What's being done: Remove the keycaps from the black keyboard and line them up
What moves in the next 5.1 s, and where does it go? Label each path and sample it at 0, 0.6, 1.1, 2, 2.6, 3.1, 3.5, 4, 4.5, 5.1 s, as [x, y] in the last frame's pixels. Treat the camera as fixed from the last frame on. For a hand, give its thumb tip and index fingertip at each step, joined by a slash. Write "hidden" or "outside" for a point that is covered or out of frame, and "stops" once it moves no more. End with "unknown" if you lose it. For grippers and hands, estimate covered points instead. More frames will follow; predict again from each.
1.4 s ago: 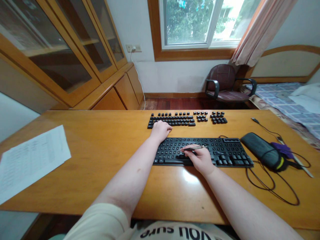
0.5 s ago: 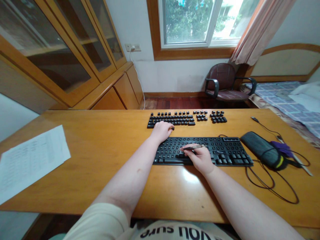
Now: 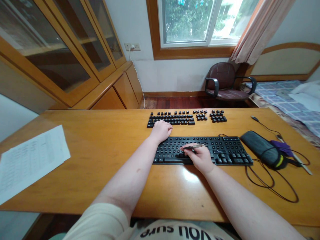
left hand: [172, 129]/[173, 130] [171, 129]/[173, 127] [169, 128]/[171, 125] [169, 130]/[171, 129] [170, 129]/[171, 127] [170, 128]/[171, 128] [169, 128]/[170, 128] [169, 128]/[170, 128] [169, 127]/[170, 127] [168, 125]/[169, 122]

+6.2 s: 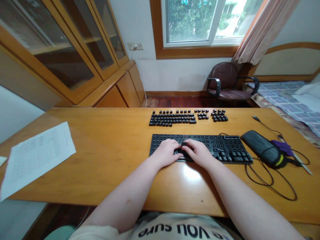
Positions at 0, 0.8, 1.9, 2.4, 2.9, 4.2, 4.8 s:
keycap puller with black handle: [185, 143] [186, 147] [193, 140] [192, 146] [192, 145] [195, 141] [197, 140]
left hand: [183, 156]/[182, 151] [184, 155]/[184, 153] [184, 155]/[185, 148] [183, 149]/[185, 144] [183, 148]/[187, 143] [184, 149]/[187, 143] [184, 145]/[185, 145]
right hand: [184, 147]/[182, 148] [184, 151]/[184, 152] [189, 143]/[188, 145] [190, 147]/[185, 147] [189, 146]/[185, 148] [191, 144]/[187, 144] [192, 143]/[188, 144]

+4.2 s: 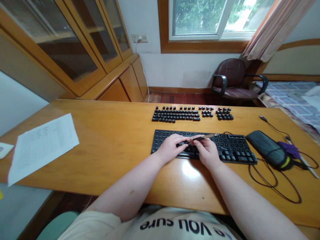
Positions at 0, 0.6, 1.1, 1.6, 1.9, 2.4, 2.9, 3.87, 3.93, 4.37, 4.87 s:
keycap puller with black handle: [199, 139] [201, 137] [201, 140] [206, 136] [206, 137] [207, 136] [205, 136] [205, 136] [205, 136] [207, 135] [207, 132]
black keycap: [187, 142] [187, 142] [182, 136] [180, 114] [180, 124] [178, 123] stops
left hand: [186, 145]/[191, 140] [188, 142]/[188, 142] [180, 135]/[181, 133] [180, 119]/[181, 114] [180, 127]/[182, 122] [179, 126]/[178, 124] [179, 125]/[179, 120] [178, 125]/[179, 122] [178, 126]/[179, 123] [180, 125]/[182, 122] [192, 133]/[193, 132]
right hand: [194, 141]/[190, 141] [196, 140]/[192, 141] [195, 141]/[191, 140] [202, 137]/[196, 138] [201, 137]/[196, 138] [201, 137]/[196, 137] [200, 137]/[195, 137] [200, 137]/[195, 137] [200, 137]/[194, 137] [201, 137]/[198, 136] [201, 135]/[200, 132]

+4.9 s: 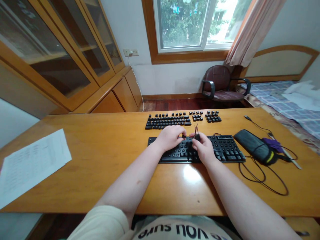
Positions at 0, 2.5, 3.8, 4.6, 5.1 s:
keycap puller with black handle: [197, 136] [200, 137] [182, 154] [189, 146] [191, 147]
left hand: [183, 138]/[184, 136] [170, 127]/[171, 124] [182, 157]/[183, 155] [183, 153]/[184, 149] [182, 152]/[185, 148]
right hand: [191, 139]/[190, 136] [195, 137]/[193, 136] [183, 156]/[180, 155] [186, 148]/[183, 148] [187, 148]/[183, 149]

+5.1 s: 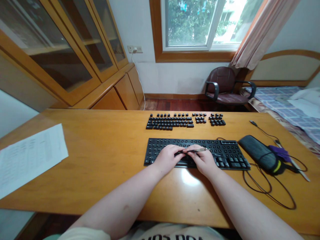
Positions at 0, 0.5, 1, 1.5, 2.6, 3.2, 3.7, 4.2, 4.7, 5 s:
keycap puller with black handle: [193, 151] [193, 151] [199, 144] [200, 144] [207, 144] stops
black keycap: hidden hidden [186, 155] [186, 156] [181, 133] [176, 132] [176, 132] stops
left hand: [184, 155]/[186, 151] [184, 156]/[188, 152] [186, 158]/[187, 154] [186, 160]/[186, 156] [183, 137]/[183, 134] [176, 136]/[177, 133] [175, 133]/[176, 131] [177, 133]/[176, 131] [177, 137]/[176, 133] [176, 136]/[175, 131]
right hand: [189, 152]/[185, 153] [189, 152]/[185, 154] [195, 146]/[191, 149] [197, 147]/[192, 150] [203, 145]/[198, 149] stops

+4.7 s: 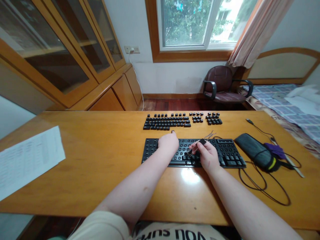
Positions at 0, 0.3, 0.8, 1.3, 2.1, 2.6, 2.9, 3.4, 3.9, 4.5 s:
keycap puller with black handle: [202, 141] [202, 141] [202, 142] [202, 142] [202, 142] [202, 142] [202, 141] [190, 146] [188, 153] [192, 146]
left hand: [174, 137]/[173, 133] [173, 136]/[172, 131] [172, 135]/[172, 129] [172, 135]/[171, 128] [169, 135]/[169, 136] [169, 135]/[170, 136] [170, 135]/[170, 135] [189, 163]/[186, 154] [186, 161]/[185, 157] [187, 158]/[186, 155]
right hand: [197, 143]/[193, 147] [197, 143]/[193, 147] [197, 143]/[193, 147] [197, 143]/[193, 147] [197, 143]/[193, 147] [197, 143]/[193, 147] [198, 143]/[194, 146] [189, 148]/[186, 151] [184, 158]/[183, 159] [188, 148]/[188, 154]

